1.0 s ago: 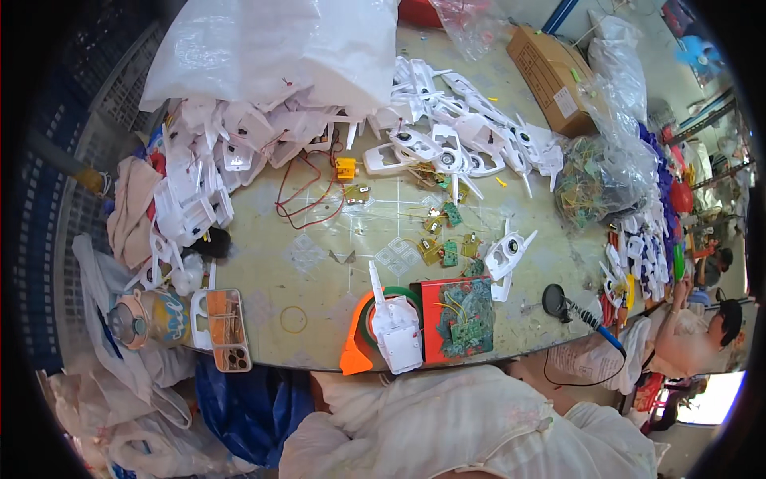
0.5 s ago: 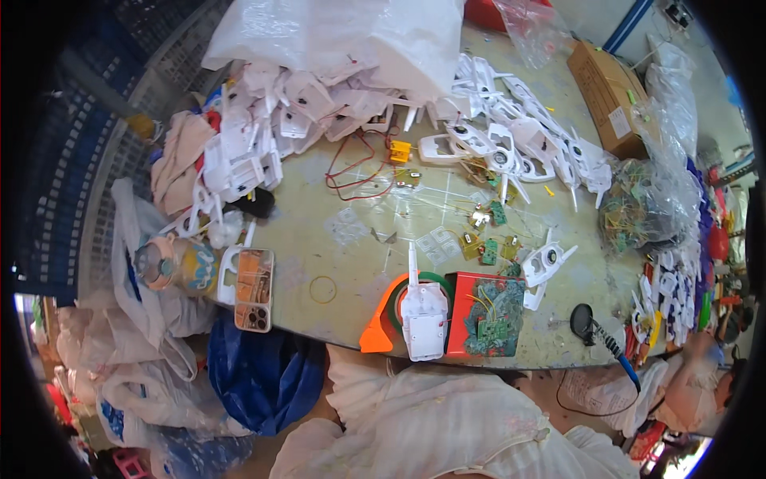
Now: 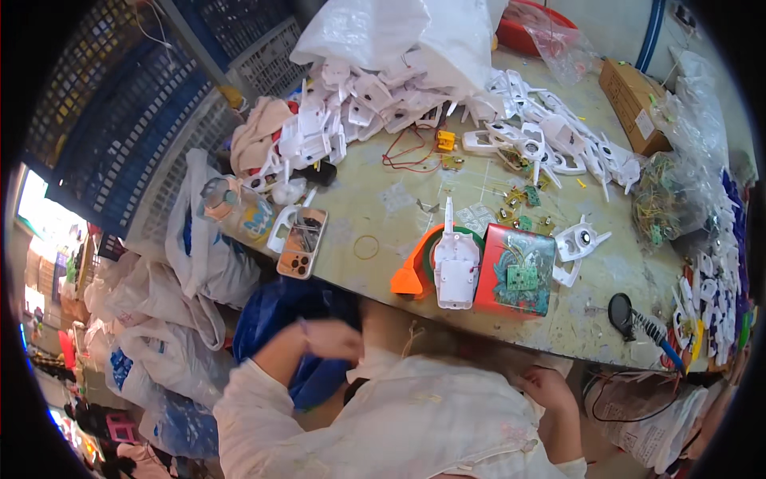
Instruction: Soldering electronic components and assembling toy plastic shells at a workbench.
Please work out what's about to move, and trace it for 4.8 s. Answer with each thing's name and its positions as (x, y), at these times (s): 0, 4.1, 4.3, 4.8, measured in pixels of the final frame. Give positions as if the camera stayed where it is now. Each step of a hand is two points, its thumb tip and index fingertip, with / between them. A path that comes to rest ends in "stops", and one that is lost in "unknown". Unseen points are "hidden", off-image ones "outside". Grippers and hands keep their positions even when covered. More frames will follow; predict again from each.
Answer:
left hand: (355, 341)/(356, 336) (581, 203)/(586, 187) (493, 250)/(497, 235) (467, 263)/(467, 251)
right hand: (521, 383)/(524, 378) (612, 422)/(617, 425) (546, 373)/(563, 378) (545, 327)/(551, 330)

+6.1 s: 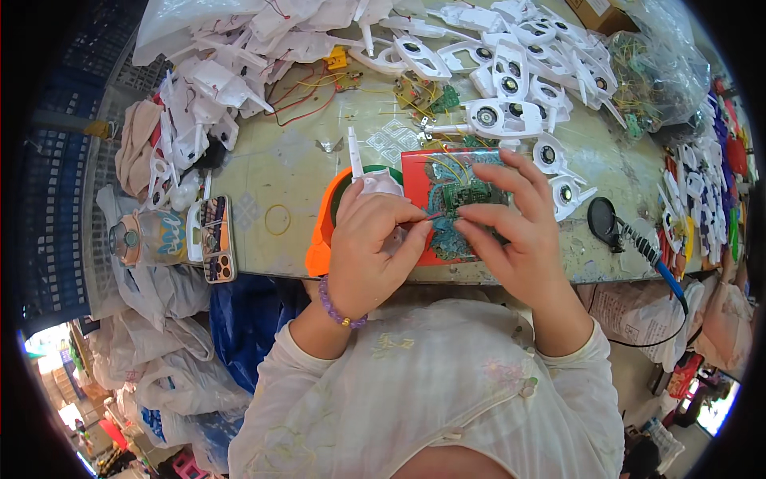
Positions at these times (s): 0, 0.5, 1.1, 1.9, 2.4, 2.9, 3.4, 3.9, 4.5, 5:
white plastic back shell with antenna: (381, 198) (385, 194) (383, 195) (388, 216) (380, 211) (384, 225) (380, 216) (381, 218) (381, 213) (386, 213)
blue and black soldering iron: (659, 266) (659, 266) (659, 266) (659, 266) (659, 262) (660, 275) (662, 246) (664, 239) (665, 228) (665, 228)
black soldering iron stand with coil: (607, 224) (607, 224) (607, 224) (607, 224) (607, 224) (608, 241) (600, 213) (599, 212) (597, 208) (598, 217)
left hand: (421, 226)/(416, 218) (428, 229)/(428, 220) (423, 232)/(422, 226) (426, 233)/(427, 226) (416, 235)/(422, 226) (415, 230)/(419, 221) (415, 231)/(419, 222) (410, 229)/(413, 221) (407, 230)/(412, 223) (408, 236)/(413, 222)
right hand: (468, 224)/(472, 206) (472, 218)/(478, 198) (450, 237)/(451, 226) (481, 217)/(501, 183) (680, 265)/(669, 261) (675, 269)/(671, 266) (676, 249)/(669, 242) (674, 240)/(667, 239) (681, 216)/(671, 231) (678, 226)/(670, 232)

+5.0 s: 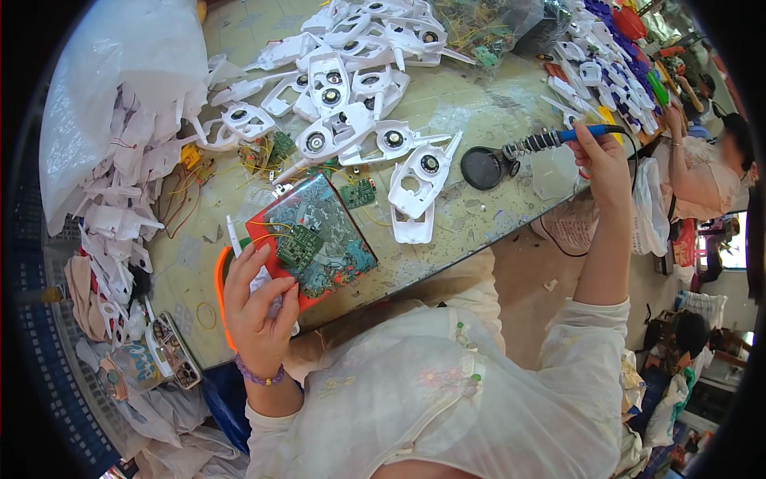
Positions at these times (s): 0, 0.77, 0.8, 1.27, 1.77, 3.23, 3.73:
white plastic back shell with antenna: (262, 280) (265, 297) stops
blue and black soldering iron: (565, 135) (569, 145) (570, 144) (604, 136) (645, 190) (496, 217) (501, 230)
left hand: (291, 290)/(284, 278) (478, 188)/(465, 116) (477, 187)/(463, 114) (475, 184)/(460, 116) (498, 307)/(515, 288) (289, 294)/(288, 283) (295, 275)/(290, 268)
right hand: (580, 125)/(577, 135) (571, 120)/(565, 136) (572, 121)/(565, 136) (616, 111)/(607, 132) (665, 206)/(652, 191) (555, 204)/(531, 196) (563, 218)/(534, 207)

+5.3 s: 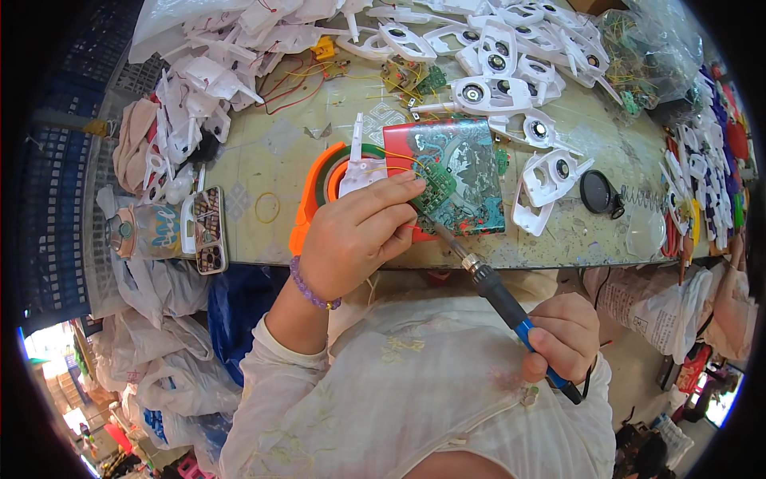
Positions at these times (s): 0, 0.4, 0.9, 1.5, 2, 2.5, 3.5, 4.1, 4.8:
blue and black soldering iron: (515, 317) (516, 316) (517, 315) (505, 319) (527, 322) (570, 185) (471, 137) (473, 134) (562, 304)
right hand: (518, 359)/(534, 337) (521, 358)/(535, 335) (520, 360)/(534, 334) (513, 358)/(523, 337) (540, 367)/(546, 336) (527, 234)/(538, 198) (441, 192)/(450, 175) (452, 191)/(453, 152) (594, 354)/(588, 311)

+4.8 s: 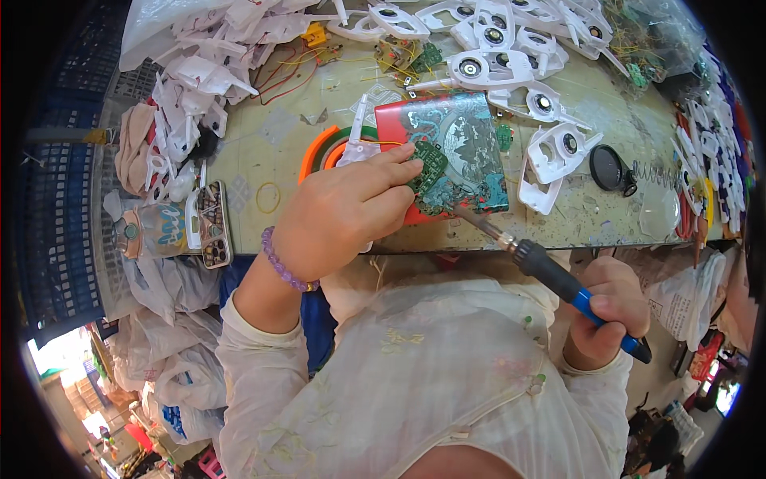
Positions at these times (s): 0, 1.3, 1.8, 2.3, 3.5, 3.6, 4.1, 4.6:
blue and black soldering iron: (572, 291) (551, 268) (556, 273) (547, 275) (541, 279) (542, 282) (550, 282) (669, 264)
right hand: (606, 346)/(600, 299) (581, 302)/(576, 271) (590, 312)/(580, 277) (576, 310)/(572, 279) (582, 325)/(566, 283) (583, 325)/(567, 285) (589, 326)/(576, 287) (692, 284)/(681, 271)

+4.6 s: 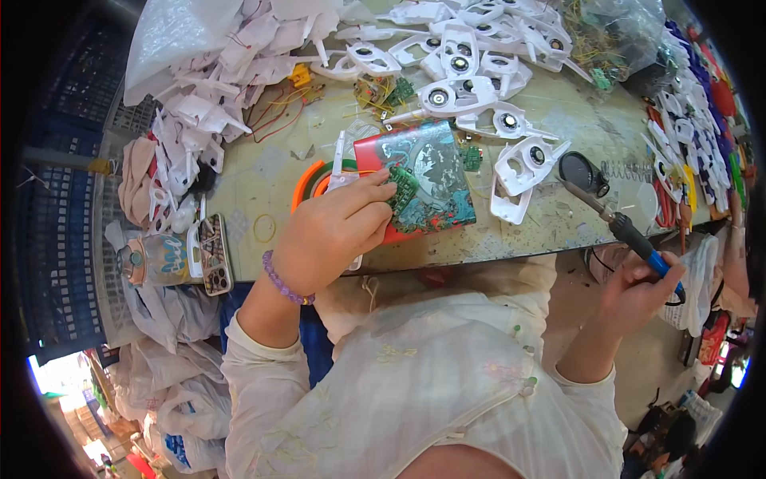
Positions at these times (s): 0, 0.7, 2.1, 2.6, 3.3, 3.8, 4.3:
white plastic back shell with antenna: (342, 183) (342, 183) (342, 183) (342, 183) (344, 204) (343, 208) (340, 189)
green circuit board with yellow wires: (402, 187) (392, 192) (387, 170) (329, 219) (350, 236) (347, 239) (360, 254)
blue and black soldering iron: (649, 254) (712, 213) (665, 183) stops
white plastic front shell with speaker: (525, 164) (525, 164) (525, 164) (525, 164) (525, 164) (495, 163) (424, 212)
left hand: (381, 224)/(381, 214) (379, 221)/(380, 214) (396, 183)/(378, 147) (328, 243)/(318, 191) (351, 223)/(349, 206) (347, 212)/(341, 197) (373, 228)/(372, 217)
right hand: (676, 268)/(662, 258) (738, 214)/(726, 213) (523, 244)/(523, 227) (399, 210)/(385, 167) (385, 221)/(376, 202) (504, 227)/(507, 218) (661, 207)/(665, 202)

